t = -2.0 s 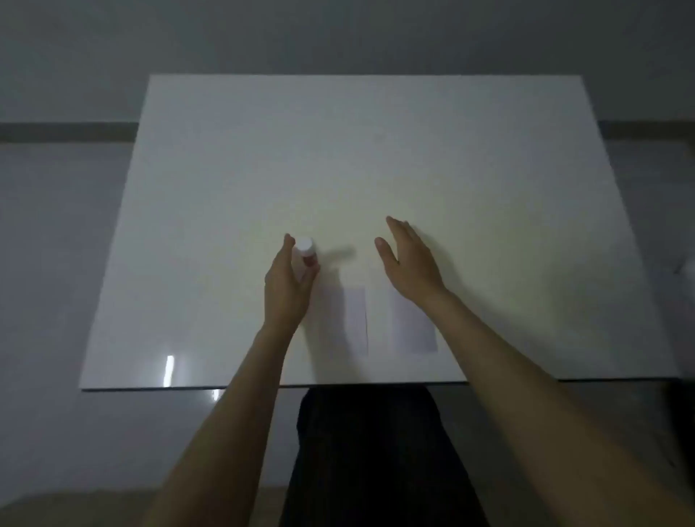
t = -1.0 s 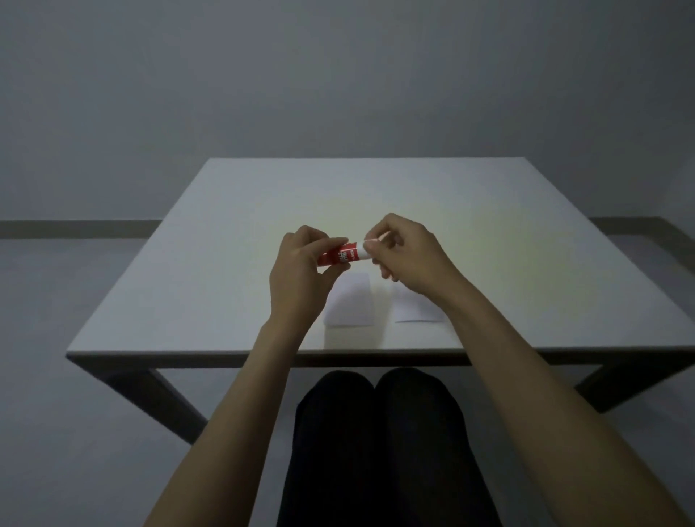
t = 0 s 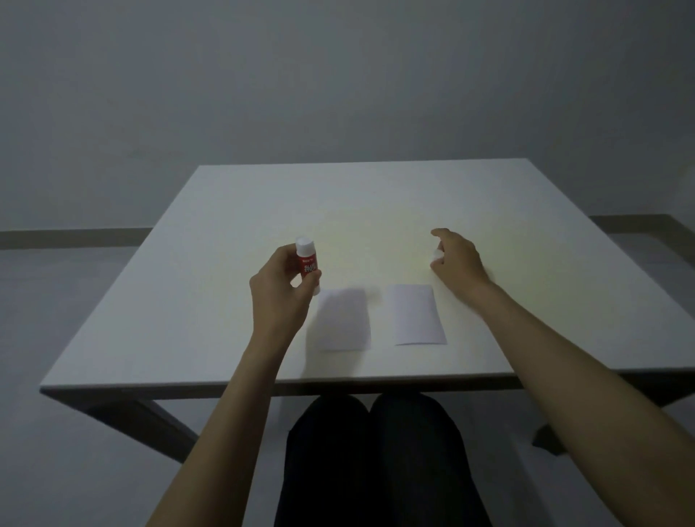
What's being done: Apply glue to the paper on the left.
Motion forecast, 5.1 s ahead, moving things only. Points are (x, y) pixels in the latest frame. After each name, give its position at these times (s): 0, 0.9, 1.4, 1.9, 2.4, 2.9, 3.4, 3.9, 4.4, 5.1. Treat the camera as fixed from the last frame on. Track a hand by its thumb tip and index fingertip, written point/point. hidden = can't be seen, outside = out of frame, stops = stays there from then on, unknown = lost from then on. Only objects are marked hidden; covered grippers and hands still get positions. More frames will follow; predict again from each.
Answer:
red and white glue stick: (308, 264) (353, 246) (354, 250) (366, 263) (392, 246) (350, 286) (351, 306) (356, 315) (389, 304) (400, 288)
left hand: (310, 271)/(307, 251) (357, 243)/(350, 237) (358, 245)/(354, 241) (365, 264)/(372, 245) (330, 312)/(325, 264) (334, 337)/(319, 274) (333, 335)/(324, 277) (332, 337)/(325, 280) (333, 337)/(325, 280) (330, 320)/(321, 266)
right hand: (440, 259)/(434, 235) (375, 255)/(368, 257) (381, 263)/(370, 262) (371, 283)/(393, 312) (405, 245)/(406, 248) (344, 291)/(342, 278) (345, 311)/(341, 300) (350, 315)/(348, 307) (383, 305)/(381, 300) (406, 291)/(403, 280)

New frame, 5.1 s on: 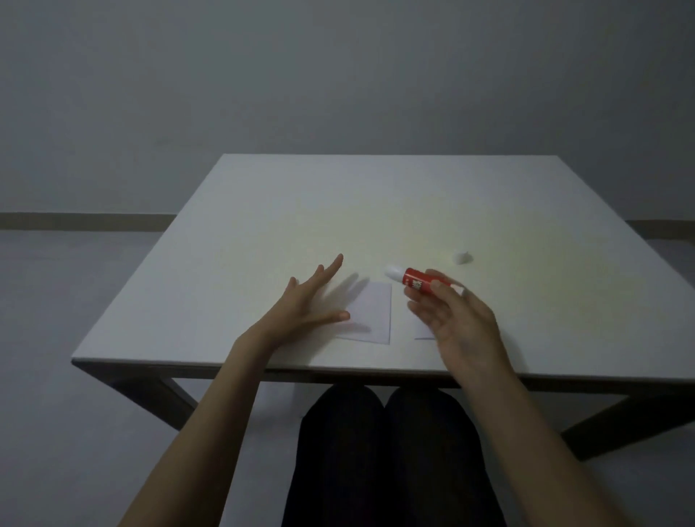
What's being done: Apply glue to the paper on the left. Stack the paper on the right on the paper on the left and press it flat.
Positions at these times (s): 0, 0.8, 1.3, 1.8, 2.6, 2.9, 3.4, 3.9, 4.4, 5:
red and white glue stick: (422, 281) (323, 231) (323, 240) stops
white paper slip: (365, 312) (366, 307) (350, 327) (403, 271) (438, 297) (437, 298) (437, 301) (436, 310) (399, 304) (389, 305)
left hand: (349, 310)/(342, 257) (325, 233)/(320, 229) (329, 257)/(302, 231) (375, 293)/(378, 293) (413, 303)/(412, 309) (412, 305)/(411, 309) (411, 310)/(409, 313) (412, 312)/(427, 284) (383, 317)/(383, 278) (382, 328)/(377, 274)
right hand: (428, 284)/(426, 274) (347, 340)/(354, 320) (352, 364)/(353, 373) (424, 302)/(422, 305) (460, 312)/(464, 317) (462, 316)/(464, 320) (464, 320)/(464, 325) (465, 318)/(452, 279) (425, 316)/(413, 278) (398, 297)/(403, 265)

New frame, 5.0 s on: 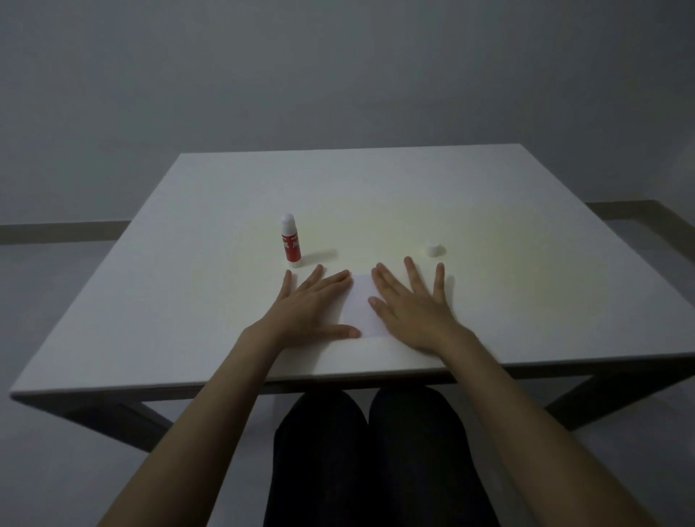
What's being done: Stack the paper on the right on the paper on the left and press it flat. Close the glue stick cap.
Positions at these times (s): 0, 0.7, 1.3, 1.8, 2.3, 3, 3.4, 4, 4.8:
red and white glue stick: (291, 241) (291, 241) (291, 241) (291, 241) (339, 245) (364, 246) (355, 257) (333, 258) (340, 275)
small white glue cap: (432, 250) (432, 250) (432, 250) (432, 250) (432, 250) (432, 250) (432, 250) (428, 257) (361, 265)
white paper slip: (364, 305) (375, 293) (363, 301) (369, 311) stops
left hand: (359, 329)/(350, 272) (355, 314)/(348, 269) (357, 324)/(348, 269) (322, 272)/(311, 253) (347, 244)/(347, 237) (371, 239)/(375, 233) (374, 237)/(352, 255) (352, 258)/(339, 244) (364, 282)/(342, 269)
right hand: (373, 296)/(376, 262) (367, 317)/(366, 287) (357, 319)/(353, 280) (380, 296)/(374, 259) (417, 265)/(404, 279) (394, 240)/(364, 277) (361, 286)/(382, 279) (430, 256)/(430, 247) (354, 248)/(382, 272)

